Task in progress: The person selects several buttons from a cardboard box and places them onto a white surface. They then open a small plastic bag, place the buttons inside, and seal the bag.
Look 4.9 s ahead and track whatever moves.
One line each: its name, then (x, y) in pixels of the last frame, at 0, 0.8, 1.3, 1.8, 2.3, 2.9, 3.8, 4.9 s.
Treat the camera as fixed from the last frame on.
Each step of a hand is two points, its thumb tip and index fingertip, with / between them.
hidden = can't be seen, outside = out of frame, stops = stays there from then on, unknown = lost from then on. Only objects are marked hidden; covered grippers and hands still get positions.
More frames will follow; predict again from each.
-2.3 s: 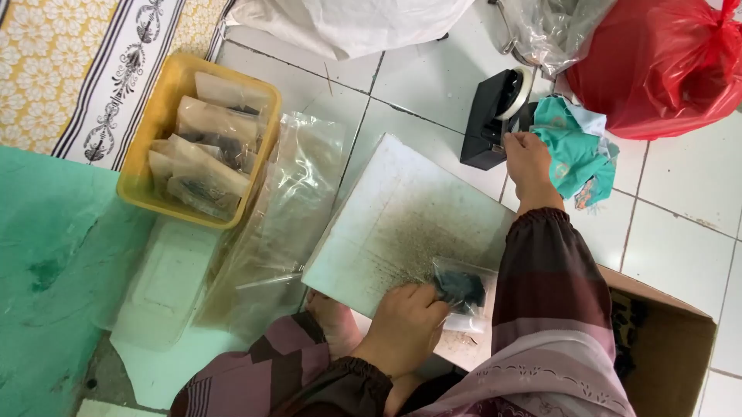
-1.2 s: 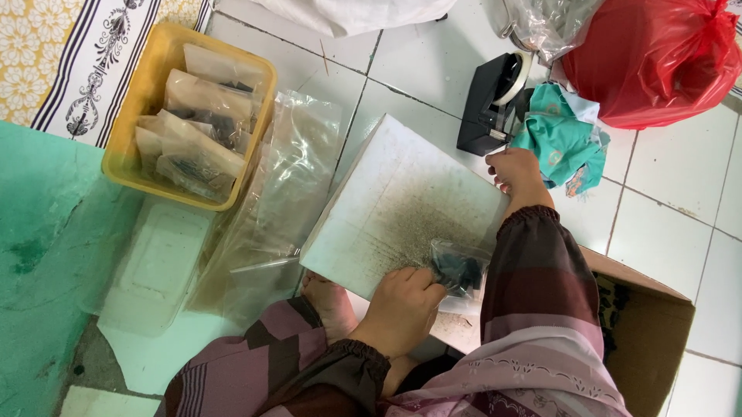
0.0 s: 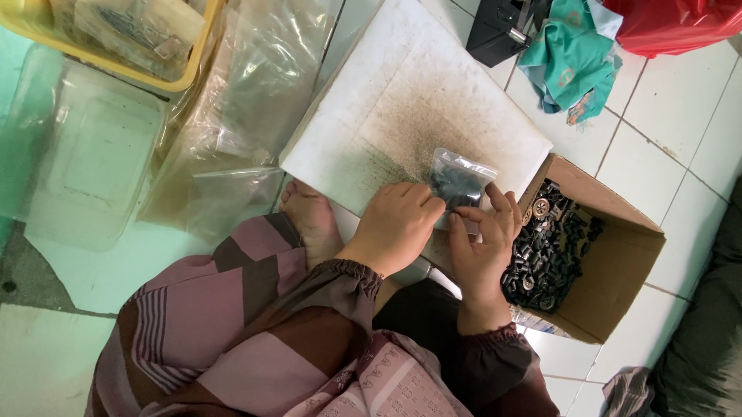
small clear bag of dark pieces: (460, 185) (455, 181) (453, 177) (454, 176) (454, 176) (453, 167) (453, 180) (433, 179)
left hand: (428, 210)/(432, 213) (424, 207)/(431, 214) (424, 204)/(431, 214) (427, 207)/(432, 216) (425, 223)/(434, 214) (429, 201)/(431, 208) (441, 200)/(439, 211) (415, 174)/(391, 129)
right hand: (453, 213)/(459, 209) (448, 208)/(490, 186) (471, 185)/(489, 178) (455, 215)/(463, 194) (448, 216)/(459, 194) (451, 207)/(449, 195) (450, 216)/(451, 210) (454, 189)/(462, 174)

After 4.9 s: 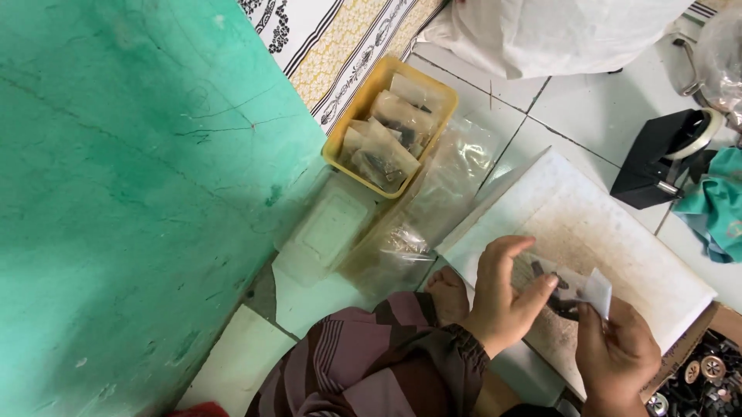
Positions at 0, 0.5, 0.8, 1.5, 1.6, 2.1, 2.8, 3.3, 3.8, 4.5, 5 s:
small clear bag of dark pieces: (565, 291) (453, 188) (372, 168) stops
round silver button: hidden hidden hidden hidden hidden hidden hidden hidden (681, 382) (615, 340) (614, 343)
left hand: (550, 277)/(533, 243) (459, 216)/(418, 192) (392, 190)/(357, 183) (456, 211)/(446, 183) (496, 232)/(497, 206) (592, 341)/(608, 327) outside outside (653, 412)/(666, 404) (632, 379)/(644, 376) outside
right hand: (586, 305)/(595, 293) (469, 184)/(475, 170) (421, 150)/(443, 125) (490, 273)/(495, 257) (536, 326)/(541, 309) (593, 364)/(603, 355) outside/(710, 409) (663, 411)/(666, 399) (706, 401)/(712, 397) (710, 405)/(719, 392) (631, 381)/(645, 365)

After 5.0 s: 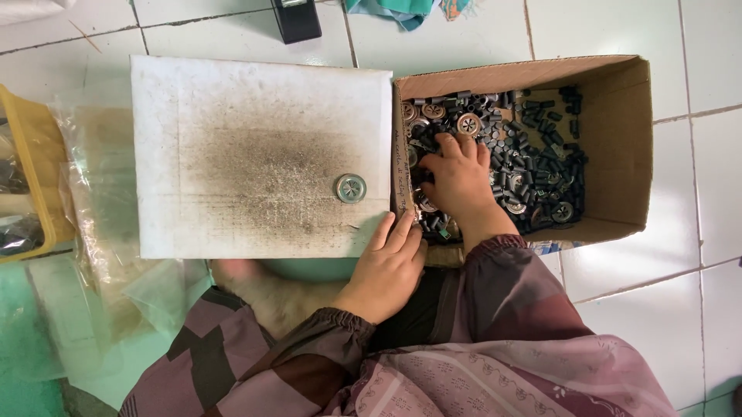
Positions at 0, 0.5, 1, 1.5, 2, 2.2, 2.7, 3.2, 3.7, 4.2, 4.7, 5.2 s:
stained white board: (264, 160) (264, 160) (264, 160) (264, 160) (277, 157) (278, 157) (279, 167) stops
round silver button: hidden hidden hidden (445, 169) (440, 169) (445, 168) (361, 201) (366, 199) (359, 194) stops
left hand: (422, 255)/(424, 243) (424, 259)/(423, 241) (424, 250)/(427, 238) (326, 205)/(323, 186) (191, 220)/(148, 212) (194, 235)/(149, 227) (334, 237)/(339, 212) (349, 238)/(348, 215) (431, 228)/(430, 218) (420, 223)/(419, 212) (335, 252)/(330, 222) (355, 249)/(344, 218)
right hand: (425, 189)/(426, 167) (415, 166)/(415, 144) (416, 173)/(421, 150) (443, 167)/(441, 168) (454, 176)/(449, 163) (462, 176)/(457, 162) (378, 204)/(372, 190) (380, 203)/(371, 188) (439, 168)/(432, 158) (427, 155)/(427, 151) (358, 203)/(357, 196) (359, 188)/(363, 174)

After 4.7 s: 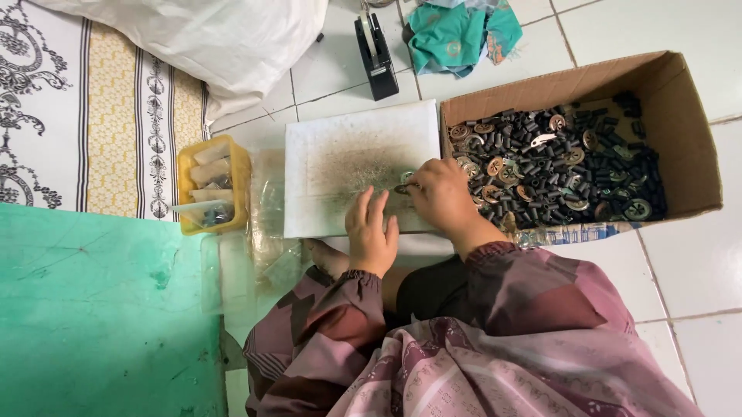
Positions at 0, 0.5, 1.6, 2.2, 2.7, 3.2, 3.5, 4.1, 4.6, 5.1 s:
round silver button: hidden hidden hidden hidden hidden hidden hidden (464, 148) (397, 176) (395, 172)
left hand: (391, 216)/(386, 192) (408, 220)/(399, 195) (467, 204)/(471, 189) (395, 214)/(396, 197) (408, 205)/(409, 192) (414, 209)/(414, 189) (444, 213)/(442, 192) (444, 180)/(446, 151) (395, 200)/(386, 175) (426, 210)/(423, 185)
right hand: (412, 188)/(411, 182) (412, 176)/(415, 167) (480, 168)/(482, 165) (414, 196)/(415, 186) (477, 153)/(478, 143) (470, 166)/(479, 158) (465, 167)/(471, 158) (468, 147)/(467, 135) (402, 168)/(398, 166) (479, 144)/(473, 136)

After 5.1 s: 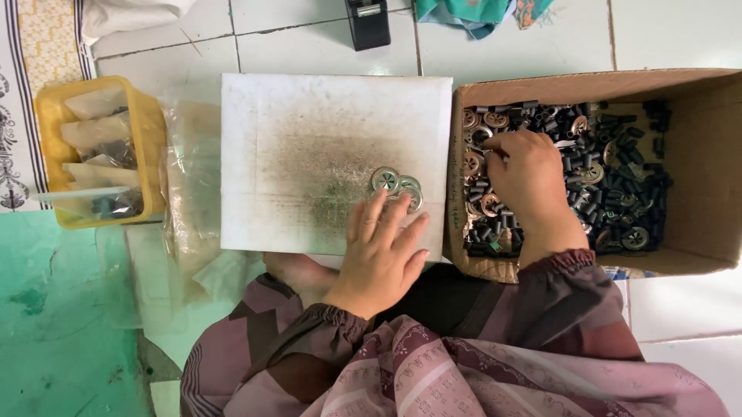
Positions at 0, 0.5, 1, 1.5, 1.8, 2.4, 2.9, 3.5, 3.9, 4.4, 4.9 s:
round copper button: hidden hidden (479, 135) (396, 175) (401, 177) stops
round silver button: hidden hidden hidden hidden hidden hidden (482, 138) (376, 188) stops
round silver button: hidden hidden hidden hidden hidden hidden hidden hidden hidden (515, 177) (496, 169)
left hand: (428, 249)/(428, 216) (458, 271)/(464, 240) (457, 269)/(467, 239) (408, 216)/(401, 177) (404, 213)/(395, 176) (243, 181)/(210, 159) (252, 204)/(217, 177) (312, 212)/(307, 183) (366, 214)/(371, 186) (493, 238)/(501, 224) (480, 221)/(480, 207)
right hand: (494, 152)/(489, 142) (463, 171)/(471, 155) (480, 160)/(482, 154) (413, 176)/(403, 169) (466, 146)/(463, 135) (475, 175)/(475, 165) (495, 140)/(495, 129) (377, 192)/(373, 184) (387, 183)/(387, 175) (520, 175)/(522, 161) (516, 176)/(509, 161)

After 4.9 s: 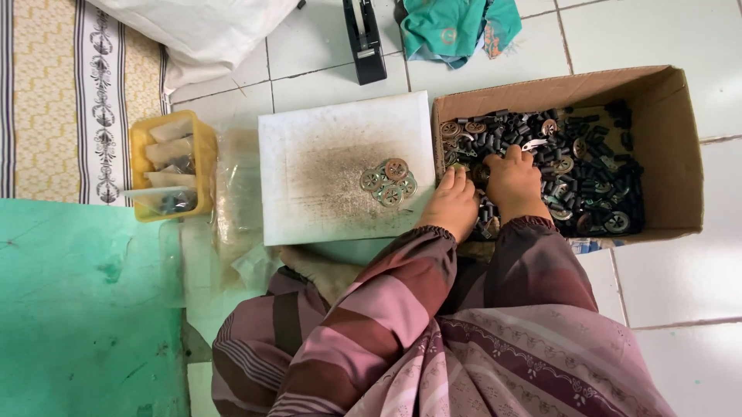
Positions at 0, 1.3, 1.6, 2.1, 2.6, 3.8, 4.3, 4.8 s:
round silver button: (482, 173) hidden (374, 202) stops
round bronze button: hidden hidden hidden (461, 172) (378, 205) stops
round silver button: hidden hidden hidden hidden hidden (454, 164) (401, 205) (399, 200)
left hand: (463, 209)/(463, 199) (415, 235)/(417, 210) (465, 222)/(468, 208) (461, 222)/(472, 192) (386, 245)/(373, 216) (441, 237)/(445, 218) (387, 263)/(380, 233) (194, 252)/(200, 238)
right hand: (496, 174)/(490, 163) (447, 168)/(449, 158) (485, 176)/(480, 164) (486, 172)/(480, 163) (382, 211)/(379, 198) (466, 170)/(463, 164) (405, 202)/(407, 181) (292, 266)/(285, 263)

